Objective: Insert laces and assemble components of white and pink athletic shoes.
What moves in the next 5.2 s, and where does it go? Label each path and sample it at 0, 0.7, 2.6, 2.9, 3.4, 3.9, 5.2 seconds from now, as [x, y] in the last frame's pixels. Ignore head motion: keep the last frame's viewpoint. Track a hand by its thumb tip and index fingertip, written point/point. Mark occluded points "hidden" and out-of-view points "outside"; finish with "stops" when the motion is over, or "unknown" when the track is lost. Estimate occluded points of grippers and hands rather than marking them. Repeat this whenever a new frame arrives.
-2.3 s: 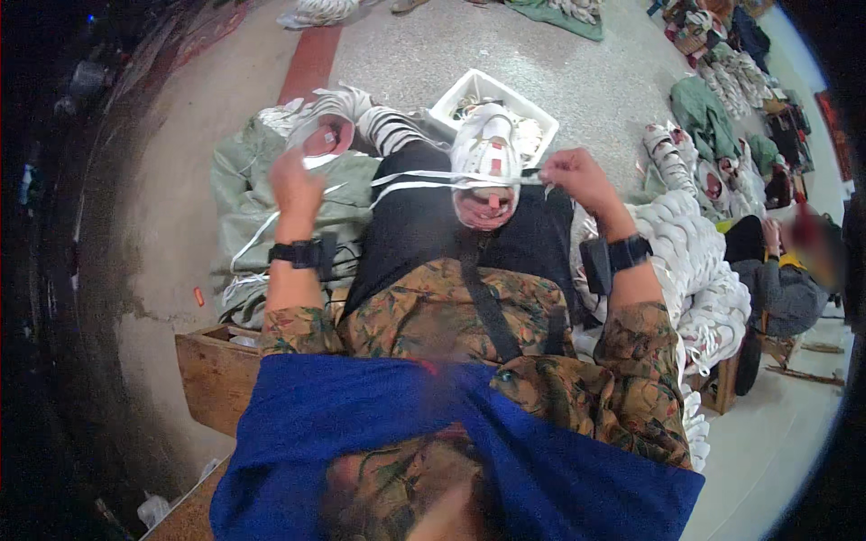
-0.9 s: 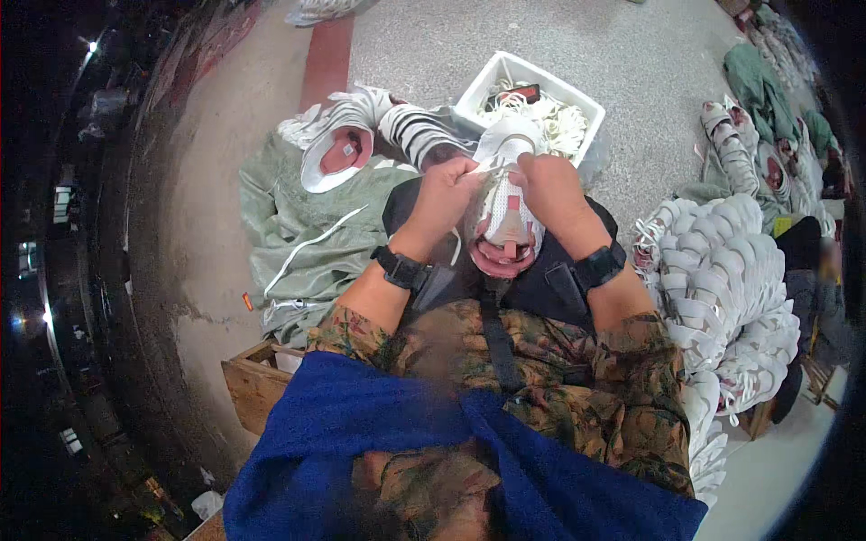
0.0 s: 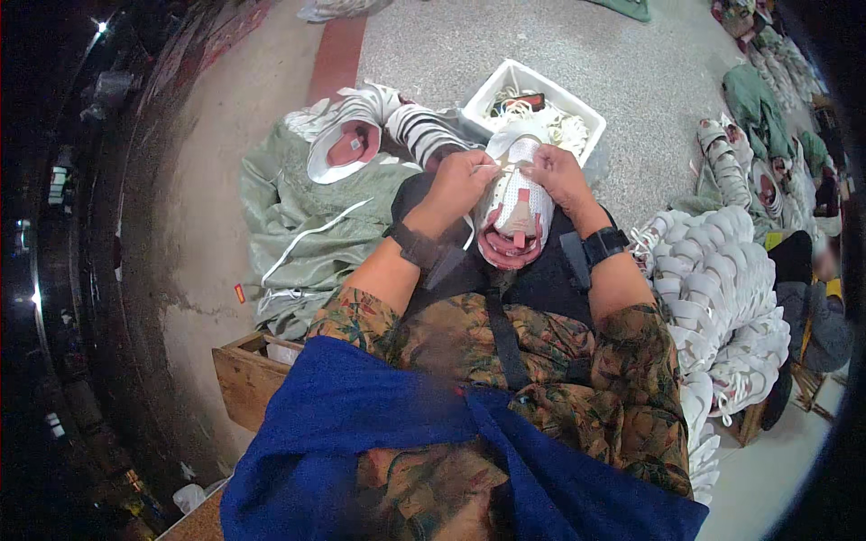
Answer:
white flat shoelace: [503, 168] [516, 166] [528, 178] [531, 177] [528, 173] [528, 173] [524, 167]
left hand: [496, 172]/[492, 172] [506, 168]/[502, 164] [518, 166]/[512, 166] [524, 176]/[514, 173] [521, 174]/[508, 167] stops
right hand: [524, 172]/[540, 175] [523, 173]/[540, 175] [536, 187]/[542, 175] [536, 187]/[538, 173] [534, 183]/[535, 172] [534, 178]/[536, 170] [530, 170]/[531, 166]

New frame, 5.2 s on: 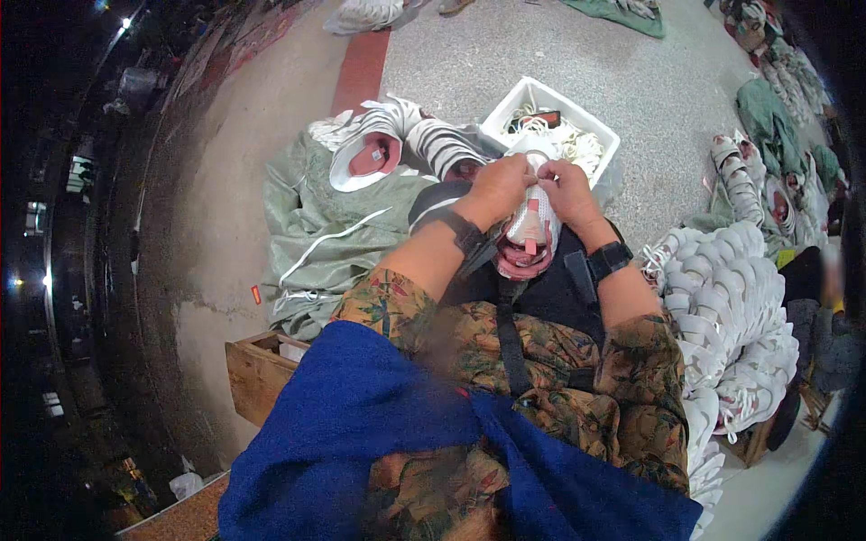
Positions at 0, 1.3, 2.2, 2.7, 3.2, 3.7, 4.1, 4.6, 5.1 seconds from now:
white flat shoelace: [537, 180] [547, 184] [536, 182] [526, 181] [530, 174] [498, 185] [498, 184] [500, 183] [507, 181]
left hand: [535, 182]/[523, 176] [535, 185]/[518, 179] [380, 204]/[380, 200] [293, 228]/[295, 236] [272, 245]/[281, 253] [442, 217]/[451, 218] [405, 223]/[407, 230] [401, 226]/[400, 234] [482, 204]/[480, 214]
right hand: [543, 183]/[543, 180] [595, 189]/[594, 188] [732, 234]/[733, 231] [794, 321]/[792, 329] [733, 282]/[734, 297] [569, 195]/[575, 194] [556, 185]/[559, 191] [548, 185]/[558, 191] [547, 185]/[556, 183]

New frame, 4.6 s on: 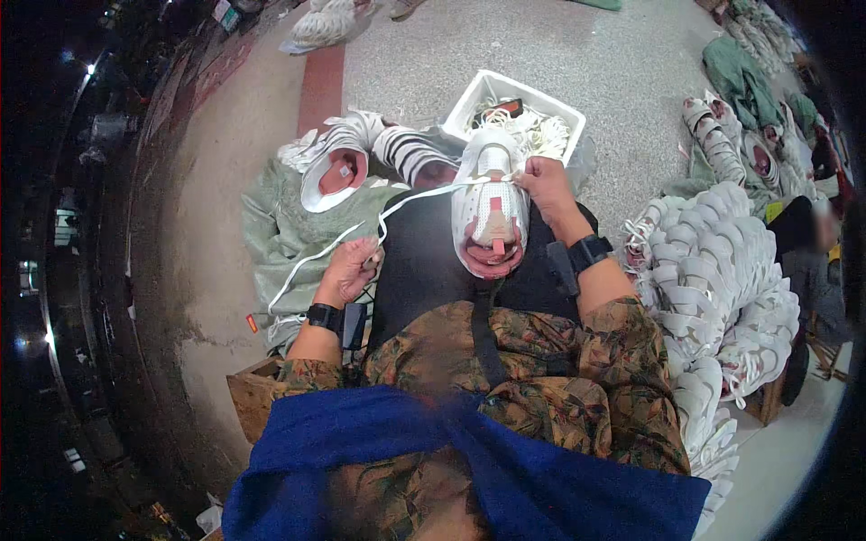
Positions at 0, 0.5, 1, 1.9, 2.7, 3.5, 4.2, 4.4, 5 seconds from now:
white flat shoelace: [463, 184] [468, 181] [461, 185] [452, 189] [485, 191] [494, 187] [477, 187] stops
left hand: [373, 241]/[373, 249] [444, 210]/[444, 219] [507, 187]/[500, 189] [447, 215]/[446, 225] [485, 170]/[480, 170] [487, 185]/[481, 182] [470, 186]/[475, 178] stops
right hand: [513, 178]/[523, 183] [511, 178]/[520, 175] [513, 188]/[518, 185] [496, 188]/[499, 187] [494, 202]/[496, 183] [501, 187]/[496, 180] [485, 195]/[488, 185] stops

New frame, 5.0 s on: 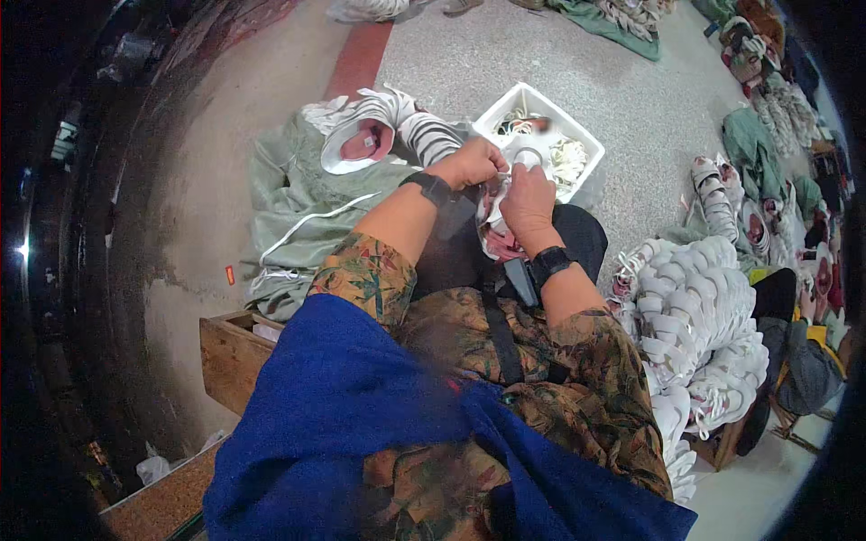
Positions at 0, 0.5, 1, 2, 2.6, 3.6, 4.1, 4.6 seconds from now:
white and pink athletic shoe: [511, 200] [519, 200] [524, 200] [522, 202] [513, 210] [518, 204] [531, 203] [521, 192]
white flat shoelace: [505, 179] [507, 189] [536, 195] [532, 178] [524, 192] [605, 193] [629, 199] [618, 179]
left hand: [495, 181]/[504, 175] [506, 177]/[507, 173] [522, 211]/[513, 201] [538, 180]/[539, 179] [535, 184]/[533, 184] [521, 215]/[519, 192] [534, 183]/[528, 172] [521, 174]/[520, 172]
right hand: [513, 188]/[515, 178] [516, 198]/[514, 195] [677, 209]/[674, 213] [535, 186]/[533, 181] [535, 192]/[530, 194] unknown

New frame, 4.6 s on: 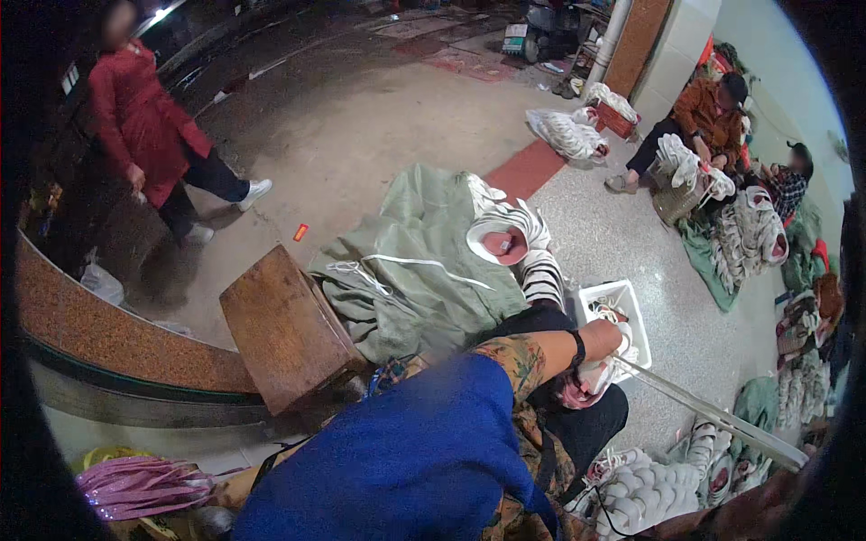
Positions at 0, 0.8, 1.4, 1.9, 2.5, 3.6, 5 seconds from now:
white flat shoelace: [663, 387] [575, 363] [560, 370] [559, 372] [560, 374] [569, 371] [584, 388]
left hand: [606, 348]/[605, 346] [603, 399]/[589, 395] [605, 393]/[590, 391] [603, 394]/[589, 392] [605, 393]/[591, 394] [618, 390]/[596, 389] [603, 430]/[591, 418]

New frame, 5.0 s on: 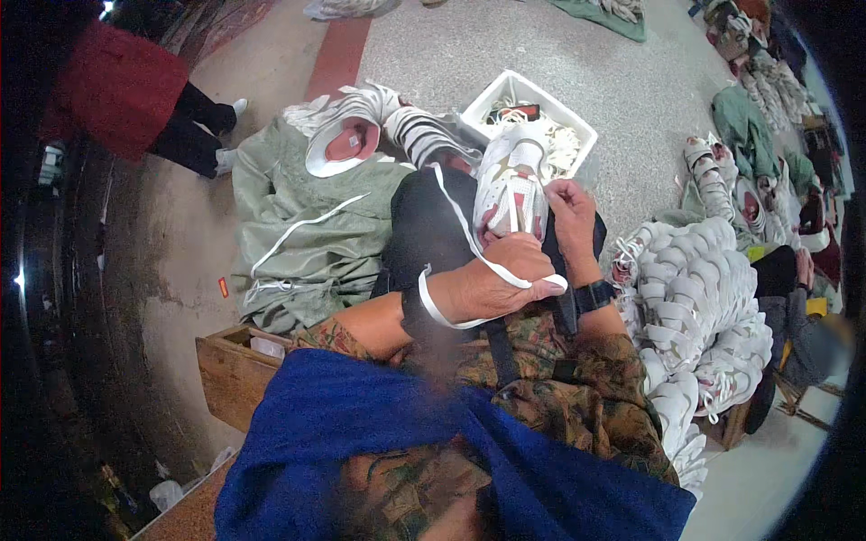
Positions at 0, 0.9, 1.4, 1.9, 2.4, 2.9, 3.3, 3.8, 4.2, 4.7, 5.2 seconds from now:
white flat shoelace: [497, 257] [493, 256] [497, 200] [506, 185] [522, 180] [526, 178] [507, 180] [503, 178] [496, 178] [511, 176] [517, 178]
left hand: [558, 293]/[534, 285] [562, 288]/[549, 274] [414, 195]/[425, 209] [355, 217]/[348, 222] [514, 181]/[491, 177] [512, 162]/[511, 160] [447, 183]/[446, 181] [306, 220]/[306, 223] [281, 233]/[282, 236] [266, 276]/[263, 281] [328, 243]/[317, 253]
right hand: [548, 195]/[548, 190] [534, 213]/[528, 202] [584, 223]/[582, 221] [635, 269]/[640, 261] [525, 215]/[537, 179] [528, 211]/[535, 180] [552, 201]/[554, 190] [633, 233]/[636, 223] [572, 209]/[566, 194] [720, 273]/[718, 279] [701, 306]/[705, 309]

